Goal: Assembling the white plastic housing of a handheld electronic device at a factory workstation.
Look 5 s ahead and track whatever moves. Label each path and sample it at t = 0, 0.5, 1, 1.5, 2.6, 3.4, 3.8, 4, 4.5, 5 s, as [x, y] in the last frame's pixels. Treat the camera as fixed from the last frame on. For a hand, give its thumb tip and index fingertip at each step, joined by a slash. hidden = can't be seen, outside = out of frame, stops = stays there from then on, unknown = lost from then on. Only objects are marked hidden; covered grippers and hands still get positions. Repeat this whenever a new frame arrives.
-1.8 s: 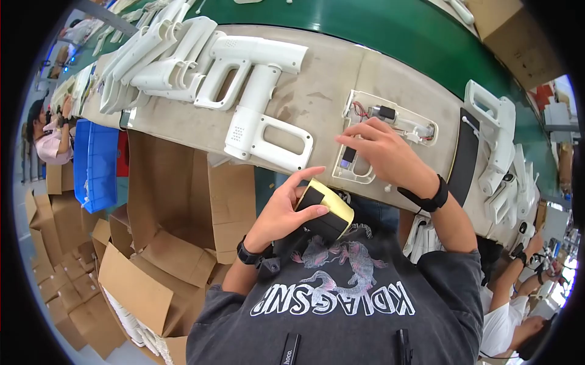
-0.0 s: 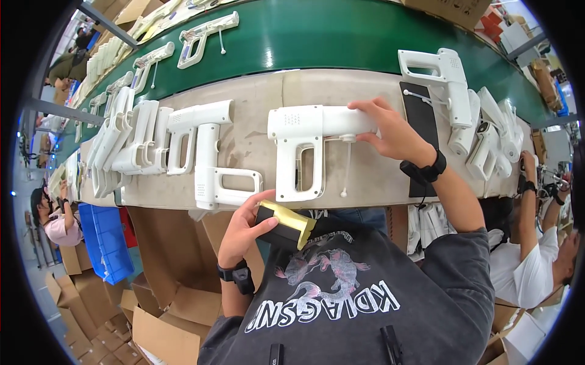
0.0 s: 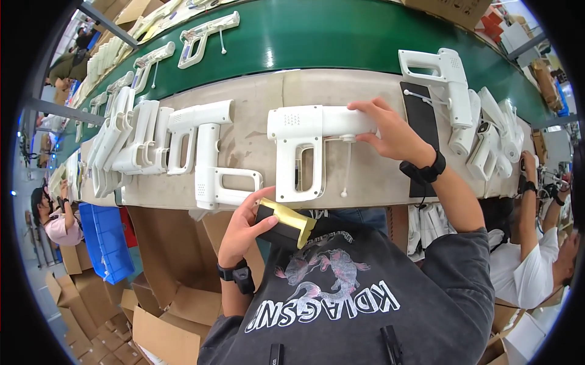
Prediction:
black foam pad sheet with yellow backing: [285, 224] [286, 221] [288, 222] [287, 224] [270, 256] stops
white housing cover with vent holes: [311, 132] [313, 133] [313, 134] [312, 136] [322, 220] [320, 216] [320, 215] [321, 216] [322, 213] [319, 212]
left hand: [276, 220]/[272, 189] [279, 215]/[274, 182] [287, 215]/[281, 180] [286, 215]/[280, 183] [292, 236]/[287, 194] stops
right hand: [361, 137]/[351, 107] [363, 138]/[353, 109] [365, 137]/[350, 111] [363, 140]/[348, 108] [374, 171]/[363, 147] [356, 139]/[347, 130] [352, 136]/[347, 131] [353, 136]/[345, 130] [354, 134]/[343, 128] [369, 144]/[357, 123]

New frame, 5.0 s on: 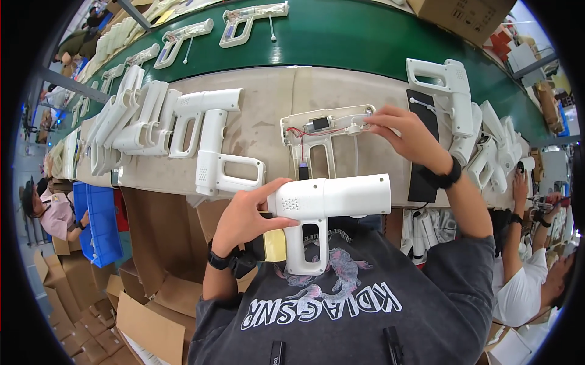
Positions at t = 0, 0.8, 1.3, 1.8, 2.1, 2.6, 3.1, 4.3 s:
black foam pad sheet with yellow backing: [270, 245] [274, 192] [276, 193] [363, 246] [365, 216] [367, 211] [367, 207] [312, 188]
white housing cover with vent holes: [319, 206] [320, 141] [333, 119] [325, 114] [323, 110] [323, 110] [333, 97] [280, 138]
left hand: [292, 224]/[287, 182] [299, 153]/[285, 126] [288, 142]/[278, 124] [359, 209]/[357, 177] [368, 172]/[347, 131] [360, 171]/[350, 131] [358, 169]/[343, 133] [335, 129]/[330, 123]
right hand: [374, 144]/[363, 122] [374, 137]/[359, 102] [381, 124]/[373, 91] [368, 120]/[363, 88] [363, 119]/[359, 89] [364, 122]/[361, 91] [374, 117]/[371, 87] [353, 154]/[353, 132]

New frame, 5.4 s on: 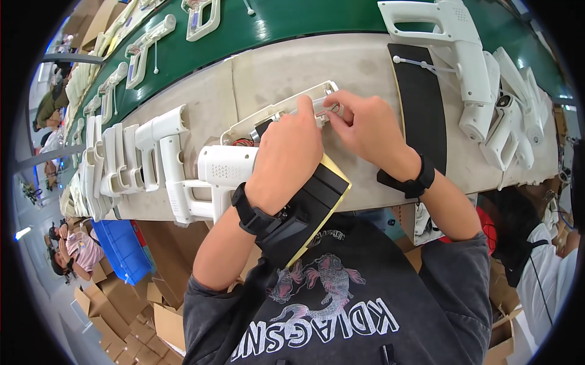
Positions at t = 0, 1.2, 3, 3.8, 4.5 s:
black foam pad sheet with yellow backing: [309, 208] [213, 301] [262, 208] stops
white housing half with motor and wiring: [274, 119] [254, 152] stops
white housing cover with vent holes: [229, 169] [246, 174] [273, 136] stops
left hand: [312, 129]/[303, 119] [144, 250]/[156, 240] [242, 159]/[226, 134] [242, 161]/[224, 133] [244, 156]/[229, 128]
right hand: [332, 110]/[330, 107] [309, 193]/[281, 155] [339, 117]/[296, 93] [343, 116]/[298, 91] [344, 115]/[299, 90]

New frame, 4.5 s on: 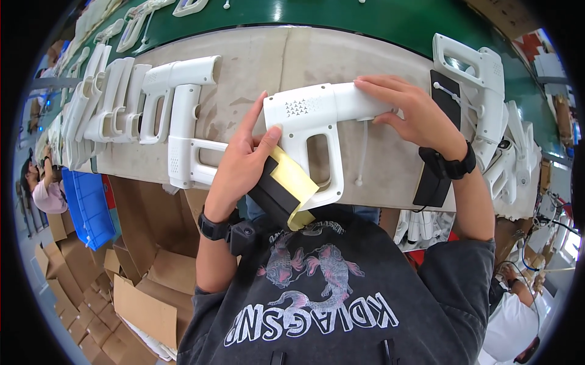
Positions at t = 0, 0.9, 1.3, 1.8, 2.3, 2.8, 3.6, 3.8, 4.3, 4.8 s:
black foam pad sheet with yellow backing: [283, 189] [284, 184] [283, 179] [294, 187] [292, 188] [272, 212] [282, 208] [287, 204] [296, 199] [286, 196]
white housing half with motor and wiring: [324, 123] [324, 123] [325, 124] [349, 167] [365, 170] [362, 193] [543, 177] [534, 166] [536, 157] [536, 157]
white housing cover with vent holes: [319, 114] [323, 113] [320, 110] [345, 147] [358, 149] [355, 173] [543, 174] [535, 164] [536, 153] [536, 153]
left hand: [280, 127]/[265, 95] [282, 121]/[268, 98] [282, 115]/[278, 107] [317, 128]/[314, 120] [330, 134]/[323, 131] [329, 170]/[313, 178] [272, 116]/[289, 127] [277, 119]/[290, 129] [296, 128]/[308, 138] [257, 162]/[274, 171]
right hand: [383, 117]/[357, 81] [384, 119]/[363, 82] [380, 117]/[379, 92] [378, 196]/[388, 148] [398, 190]/[392, 170] [400, 222]/[389, 193] [541, 191]/[536, 183] [531, 178]/[525, 173] [542, 161]/[542, 154] [362, 6]/[361, 2]

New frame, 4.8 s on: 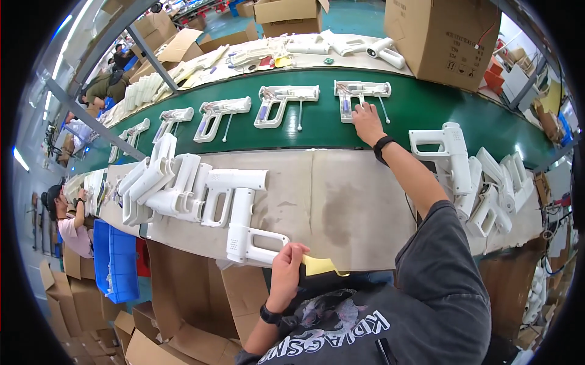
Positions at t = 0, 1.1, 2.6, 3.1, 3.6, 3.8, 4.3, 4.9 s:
black foam pad sheet with yellow backing: [317, 267] [320, 271] [332, 267] [331, 265] [324, 276] [325, 277] [312, 281] [285, 301]
white housing half with motor and wiring: [358, 93] [341, 201] stops
small black foam pad: hidden hidden hidden [326, 259] [324, 260] [328, 228] stops
left hand: [297, 244]/[308, 252] [302, 245]/[310, 248] [324, 260]/[325, 255] [326, 275]/[326, 261] [322, 280]/[322, 265] [319, 279]/[320, 264] [305, 284]/[306, 269] [271, 276]/[271, 270]
right hand: [356, 120]/[355, 116] [339, 256]/[333, 243] [340, 231]/[338, 219] [332, 267]/[325, 254] [331, 264]/[324, 256] [333, 237]/[324, 228] [339, 227]/[318, 225] [262, 202]/[241, 203]

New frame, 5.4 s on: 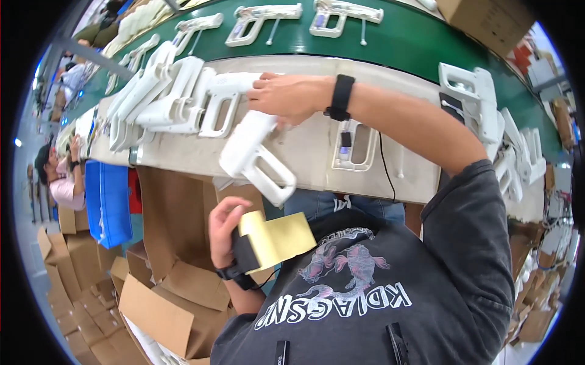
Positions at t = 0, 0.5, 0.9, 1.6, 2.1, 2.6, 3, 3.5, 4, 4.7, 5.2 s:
black foam pad sheet with yellow backing: [267, 240] [283, 195] [312, 149] [307, 159] [309, 196] [309, 197] [304, 197] [313, 221] [306, 238] [310, 204] [325, 176]
white housing half with motor and wiring: [356, 141] [356, 141] [356, 141] [364, 126] [449, 148] [516, 145] [508, 136] stops
white housing cover with vent holes: [251, 149] [384, 103] [369, 112] [365, 120] [452, 142] [517, 143] [508, 134] stops
white housing half with motor and wiring: [340, 14] [340, 14] [340, 14] [340, 14] [340, 14] [340, 14] [340, 14] [368, 15] [375, 28] [357, 120] [357, 120]
left hand: [240, 206]/[246, 203] [276, 147]/[279, 134] [325, 103]/[316, 92] [332, 107]/[329, 108] [338, 129]/[344, 126] [332, 128]/[337, 129] [321, 133]/[329, 134] [319, 165]/[326, 165] [298, 175]/[307, 182] [271, 146]/[282, 151] [320, 187]/[318, 175]
right hand: [284, 118]/[264, 109] [422, 123]/[426, 92] [405, 130]/[405, 101] [406, 128]/[404, 107] [497, 162]/[487, 152] [514, 160]/[510, 157] [507, 157]/[515, 160] [359, 48]/[360, 40] [357, 76]/[361, 69] [344, 186]/[339, 171] [341, 168]/[336, 136]

